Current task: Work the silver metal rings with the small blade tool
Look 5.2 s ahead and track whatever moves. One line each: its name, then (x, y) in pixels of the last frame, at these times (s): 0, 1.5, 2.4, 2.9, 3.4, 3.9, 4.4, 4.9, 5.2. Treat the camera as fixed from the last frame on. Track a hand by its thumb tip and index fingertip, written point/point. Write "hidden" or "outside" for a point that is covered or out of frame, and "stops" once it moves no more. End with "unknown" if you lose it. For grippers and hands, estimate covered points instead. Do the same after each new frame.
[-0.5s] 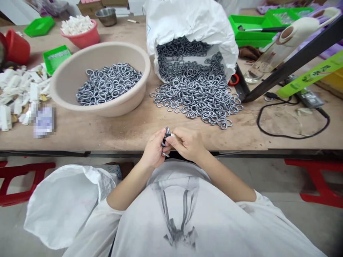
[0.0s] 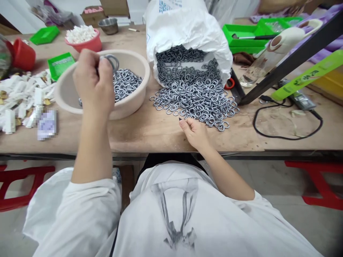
small blade tool with cream handle: (181, 120) (189, 123) (179, 126) (174, 141) (186, 123) (180, 128) (176, 130) (171, 139) (181, 121)
bunch of silver metal rings: hidden (178, 123) (171, 137) (170, 137) (174, 145) (164, 136) (166, 137) (168, 136) (170, 144)
left hand: (114, 69)/(120, 80) (180, 125)/(173, 133) (172, 130)/(171, 145) (172, 130)/(168, 144) (174, 139)/(172, 153) (166, 128)/(168, 133) (169, 128)/(167, 144) (171, 130)/(167, 143) (170, 135)/(168, 151)
right hand: (180, 121)/(189, 131) (181, 123)/(181, 125) (176, 130)/(175, 135) (171, 143)/(179, 149) (179, 125)/(183, 130) (172, 128)/(174, 134) (172, 133)/(173, 140) (166, 142)/(178, 148) (174, 124)/(178, 131)

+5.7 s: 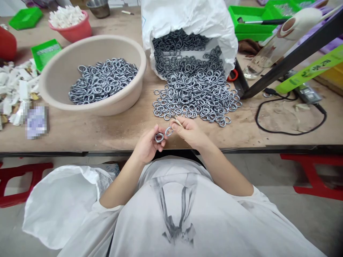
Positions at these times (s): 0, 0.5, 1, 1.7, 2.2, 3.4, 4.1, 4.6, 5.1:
small blade tool with cream handle: (178, 122) (176, 126) (170, 137) (173, 117) (171, 130) (169, 133) (166, 112) (171, 118) (170, 127)
bunch of silver metal rings: (159, 137) (164, 137) (165, 136) (150, 134) (162, 145) (161, 145) (144, 133) (153, 132) (158, 134)
left hand: (161, 125)/(166, 133) (167, 127)/(165, 139) (167, 127)/(166, 139) (154, 128)/(155, 126) (165, 129)/(164, 140) (163, 132)/(163, 142) (144, 122)/(146, 126) (154, 123)/(156, 129) (158, 126)/(160, 137)
right hand: (169, 124)/(172, 130) (168, 131)/(172, 135) (163, 141)/(175, 145) (167, 119)/(168, 123) (162, 131)/(165, 130) (158, 138)/(162, 134) (163, 114)/(164, 112) (160, 119)/(163, 124) (159, 128)/(158, 126)

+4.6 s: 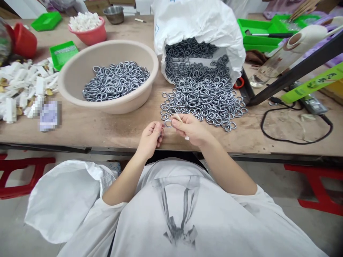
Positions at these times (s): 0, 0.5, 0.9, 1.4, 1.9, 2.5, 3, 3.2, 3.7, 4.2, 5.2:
small blade tool with cream handle: (179, 119) (178, 128) (170, 134) (174, 116) (172, 121) (169, 134) (175, 118) (168, 117) (178, 123) (174, 130) (162, 112)
bunch of silver metal rings: (160, 132) (165, 134) (164, 138) (162, 143) (157, 138) (163, 142) (161, 145) (155, 141) (165, 140) (163, 141) hidden
left hand: (163, 123)/(163, 129) (167, 126)/(167, 137) (167, 125)/(164, 137) (166, 134)/(163, 145) (157, 123)/(160, 129) (168, 129)/(165, 138) (167, 134)/(165, 145) (160, 130)/(162, 130) (168, 129)/(167, 137) (167, 130)/(164, 139) (116, 61)/(115, 80)
right hand: (169, 120)/(170, 125) (167, 128)/(166, 126) (168, 135)/(172, 141) (169, 117)/(173, 122) (161, 122)/(164, 126) (166, 137)/(175, 144) (169, 121)/(173, 123) (168, 119)/(169, 118) (169, 123)/(171, 130) (166, 131)/(170, 136) (161, 116)/(162, 111)

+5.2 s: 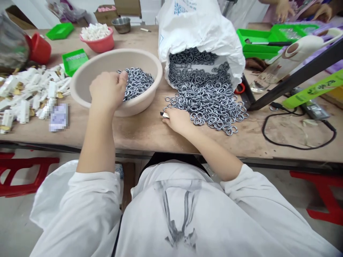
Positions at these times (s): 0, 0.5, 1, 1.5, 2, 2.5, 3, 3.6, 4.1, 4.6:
small blade tool with cream handle: (165, 115) (182, 124) (177, 133) (169, 141) (174, 114) (174, 125) (173, 135) (175, 118) (170, 112) (175, 132)
bunch of silver metal rings: hidden (172, 134) (166, 135) (166, 135) (166, 136) (167, 135) (164, 135) (169, 146) (157, 141) (164, 144)
left hand: (124, 68)/(122, 85) (164, 123)/(171, 142) (167, 126)/(165, 141) (165, 126)/(165, 138) (166, 127)/(166, 141) (165, 124)/(169, 131) (163, 126)/(164, 139) (170, 138)/(170, 151) (160, 126)/(163, 135) (171, 129)/(167, 139)
right hand: (164, 119)/(165, 114) (175, 126)/(175, 131) (168, 134)/(171, 135) (163, 143)/(172, 146) (169, 117)/(173, 114) (167, 125)/(167, 131) (170, 135)/(172, 140) (170, 117)/(175, 121) (162, 116)/(164, 122) (167, 133)/(167, 129)

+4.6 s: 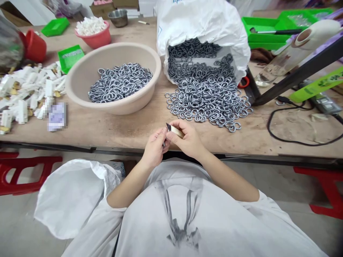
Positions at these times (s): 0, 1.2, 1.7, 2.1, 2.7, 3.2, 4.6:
small blade tool with cream handle: (175, 130) (178, 106) (179, 125) (182, 125) (171, 132) (177, 122) (173, 137)
bunch of silver metal rings: (164, 143) (155, 138) (168, 141) (168, 137) (167, 135) (167, 137) (167, 139)
left hand: (170, 127)/(167, 137) (158, 127)/(161, 131) (168, 124)/(175, 139) (172, 127)/(169, 138) (170, 127)/(166, 137) (170, 133)/(169, 140) (167, 131)/(165, 142)
right hand: (166, 131)/(167, 127) (174, 109)/(176, 112) (169, 127)/(170, 128) (173, 126)/(172, 127) (167, 134)/(175, 143) (172, 121)/(177, 130) (167, 140)/(182, 146)

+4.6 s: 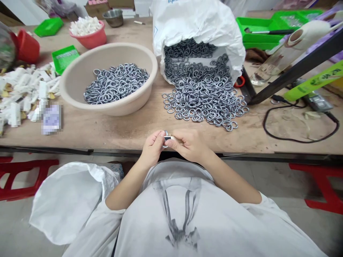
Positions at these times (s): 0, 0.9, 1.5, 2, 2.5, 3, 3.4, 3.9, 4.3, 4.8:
small blade tool with cream handle: (170, 138) (177, 121) (171, 135) (179, 116) (179, 120) (177, 129) (171, 139) (175, 116) (179, 119) (176, 126)
bunch of silver metal rings: (165, 140) (157, 139) (163, 141) (163, 145) (163, 139) (166, 139) (163, 140) (161, 143) (160, 139) (165, 134)
left hand: (165, 132)/(163, 143) (160, 124)/(160, 131) (166, 128)/(163, 141) (170, 137)/(170, 147) (165, 126)/(165, 132) (166, 130)/(166, 141) (167, 129)/(164, 140) (164, 135)/(164, 145) (160, 124)/(165, 131) (172, 131)/(169, 138)
right hand: (165, 140)/(180, 146) (165, 121)/(170, 128) (167, 138)/(179, 146) (174, 118)/(180, 118) (170, 121)/(172, 126) (167, 132)/(172, 135) (164, 142)/(179, 147) (170, 119)/(176, 118) (168, 119)/(173, 126) (166, 125)/(171, 132)

